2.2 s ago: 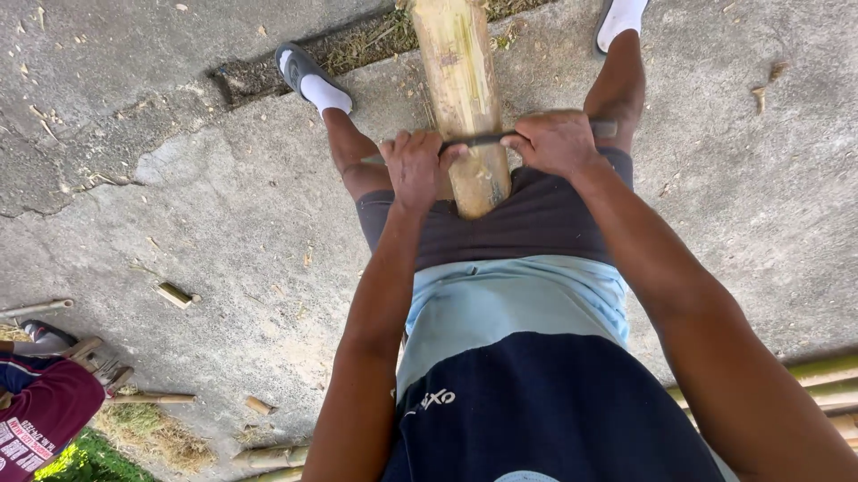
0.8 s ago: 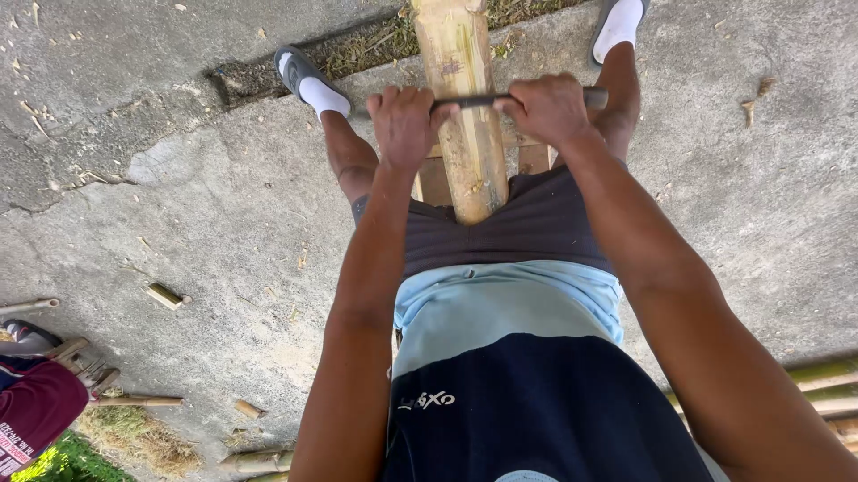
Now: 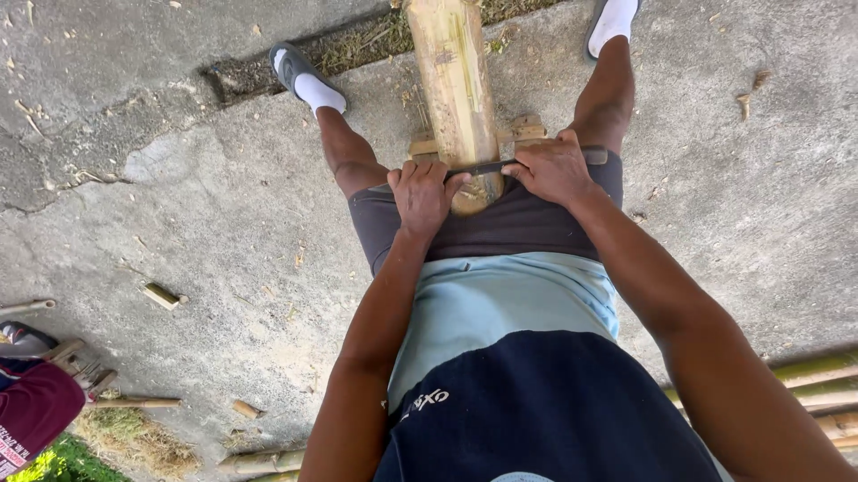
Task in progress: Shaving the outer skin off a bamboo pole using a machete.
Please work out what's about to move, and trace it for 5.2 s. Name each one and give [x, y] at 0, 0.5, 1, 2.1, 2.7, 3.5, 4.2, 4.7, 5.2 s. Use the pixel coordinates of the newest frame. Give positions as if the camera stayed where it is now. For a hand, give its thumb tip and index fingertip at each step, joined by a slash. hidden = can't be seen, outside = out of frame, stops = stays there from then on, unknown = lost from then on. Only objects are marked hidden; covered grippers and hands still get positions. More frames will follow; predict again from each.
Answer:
machete with dark handle: [488, 167] [457, 32] [481, 128] [485, 72] [494, 25] outside [462, 69] [467, 146] [474, 158]
thick, partly shaved bamboo pole: [456, 87] [456, 87] [456, 87] [456, 87] [450, 51] [452, 82] stops
left hand: [470, 172]/[443, 175] [443, 38]/[405, 38] [469, 138]/[437, 142] [445, 137]/[396, 126] [466, 106]/[443, 110] [447, 48]/[394, 21] [438, 72]/[404, 64] [447, 152]/[417, 147] [450, 166]/[420, 160]
right hand: [503, 167]/[527, 164] [481, 40]/[511, 47] [500, 135]/[525, 141] [495, 111]/[506, 126] [497, 69]/[502, 91] [498, 33]/[517, 48] [483, 80]/[507, 88] [491, 152]/[514, 157] [496, 161]/[517, 158]

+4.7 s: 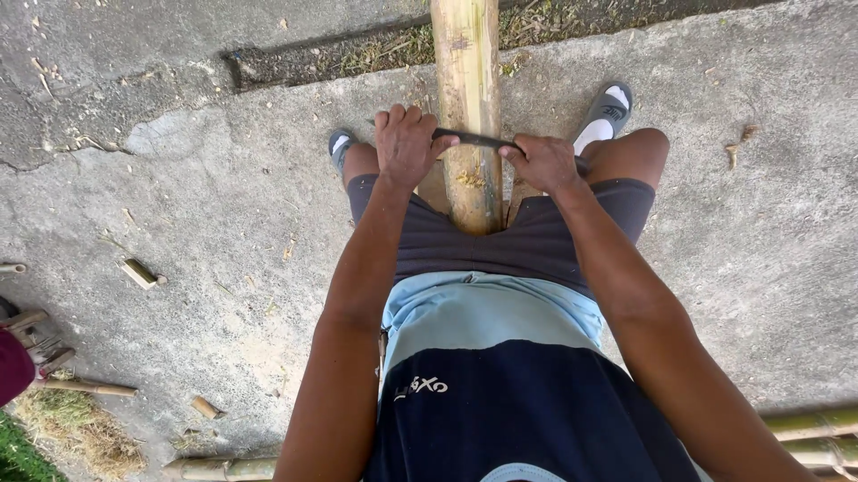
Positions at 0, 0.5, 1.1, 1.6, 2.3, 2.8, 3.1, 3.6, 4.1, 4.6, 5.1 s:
machete with dark handle: [477, 139] [483, 152] [467, 28] outside outside [463, 29] [471, 3] outside [459, 23] [469, 12] [477, 7]
thick, partly shaved bamboo pole: [469, 100] [469, 100] [469, 100] [469, 100] [455, 13] [456, 9] [454, 11] [453, 11] [459, 11] [458, 15] [459, 19]
left hand: [458, 140]/[429, 133] [459, 155]/[431, 147] [438, 26]/[407, 23] outside [457, 21]/[424, 54] stops
right hand: [499, 149]/[521, 159] [504, 158]/[523, 159] [484, 34]/[508, 42] [488, 5]/[509, 14] [488, 25]/[494, 55] [491, 42]/[502, 68] [495, 36]/[501, 63] [491, 32]/[501, 60] [495, 37]/[499, 65] [490, 39]/[499, 67] [497, 42]/[498, 73]

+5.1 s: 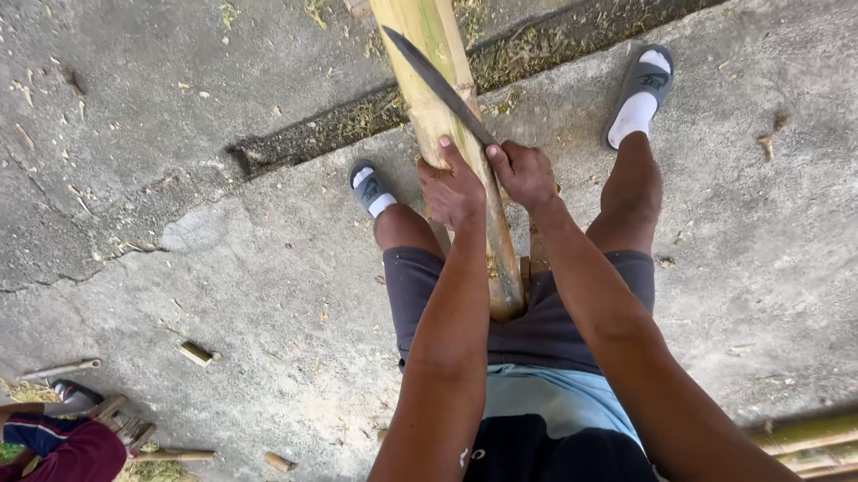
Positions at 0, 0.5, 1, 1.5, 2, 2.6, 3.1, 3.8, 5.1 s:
machete with dark handle: [464, 112] [468, 122] [457, 144] [472, 124] [477, 134] [467, 145] [480, 122] [483, 144] [483, 136]
right hand: [490, 146]/[497, 165] [494, 159]/[503, 175] [491, 160]/[500, 180] [492, 164]/[501, 179] [500, 167]/[509, 186] [495, 173]/[508, 190] [499, 162]/[506, 182] [506, 166]/[514, 189] [505, 169]/[505, 197]

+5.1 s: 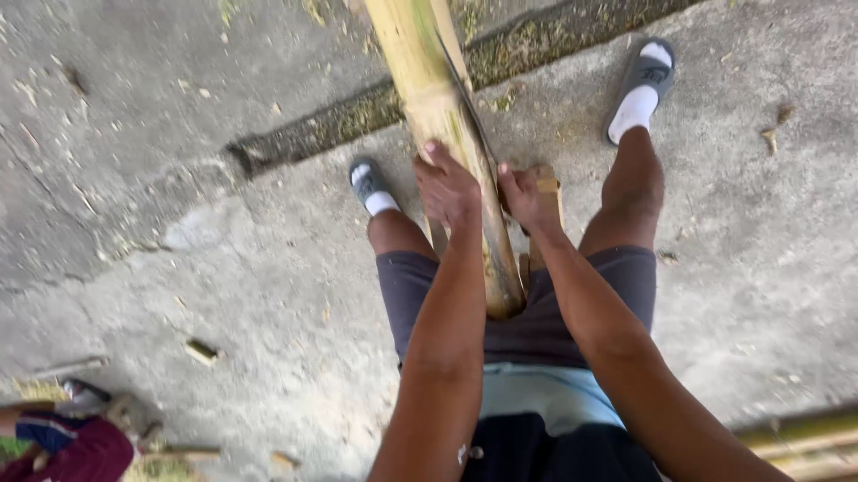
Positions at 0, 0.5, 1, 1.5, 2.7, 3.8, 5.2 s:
machete with dark handle: [483, 134] [462, 160] [478, 133] [498, 131] [483, 128] [484, 135] [481, 136]

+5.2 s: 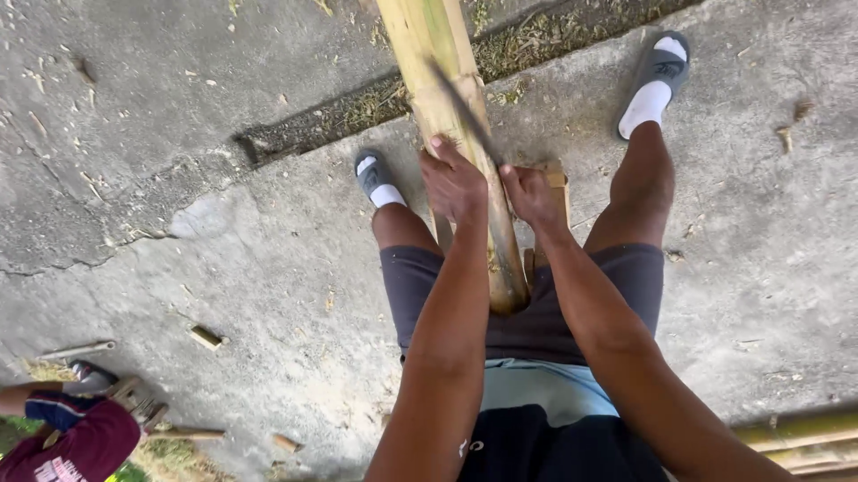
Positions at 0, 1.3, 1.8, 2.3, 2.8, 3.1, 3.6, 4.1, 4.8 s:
machete with dark handle: [487, 141] [480, 149] [485, 135] [482, 134] [487, 130] [473, 143] [491, 118] [495, 130] [478, 178]
thick, partly shaved bamboo pole: [450, 118] [454, 136] [453, 131] [453, 137] [453, 140] [453, 133] [454, 134] [452, 119] [451, 122]
left hand: [436, 150]/[429, 164] [439, 155]/[426, 169] [438, 152]/[426, 167] [439, 155]/[431, 169] [437, 155]/[430, 168] [436, 154]/[431, 168] [475, 142]/[427, 169] [490, 165]/[431, 176] [443, 172]/[445, 170]
right hand: [505, 177]/[510, 203] [506, 172]/[515, 193] [505, 167]/[516, 189] [504, 160]/[515, 180] [506, 162]/[517, 186] [502, 163]/[513, 187] [509, 155]/[502, 181] [495, 164]/[493, 150] [494, 185]/[525, 192]

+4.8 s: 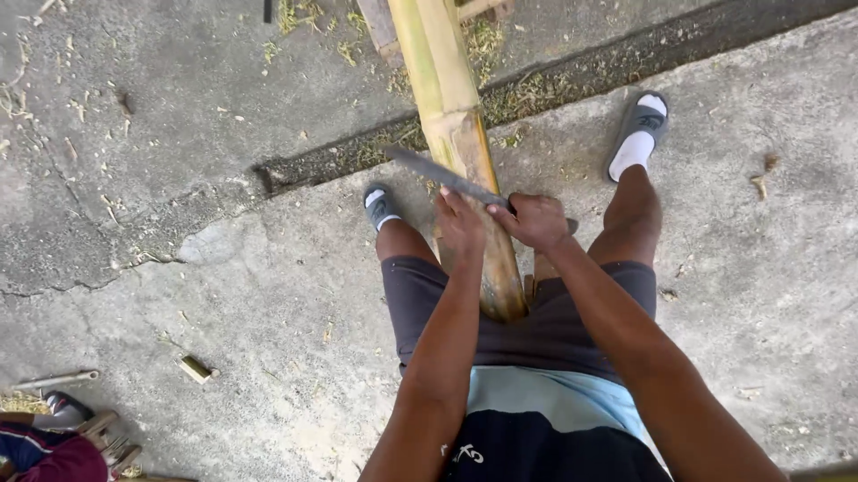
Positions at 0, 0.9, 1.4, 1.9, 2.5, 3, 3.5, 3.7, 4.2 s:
machete with dark handle: [479, 193] [496, 183] [515, 159] [508, 155] [489, 179] [497, 178] [510, 170] [500, 178] [507, 168]
thick, partly shaved bamboo pole: [457, 141] [465, 150] [469, 147] [472, 150] [469, 148] [472, 149] stops
right hand: [493, 199]/[521, 208] [514, 184]/[535, 195] [517, 198]/[544, 206] [521, 186]/[543, 198] [520, 194]/[535, 209] [519, 199]/[530, 213] [525, 190]/[531, 213] [524, 202]/[527, 217] [529, 191]/[550, 205]

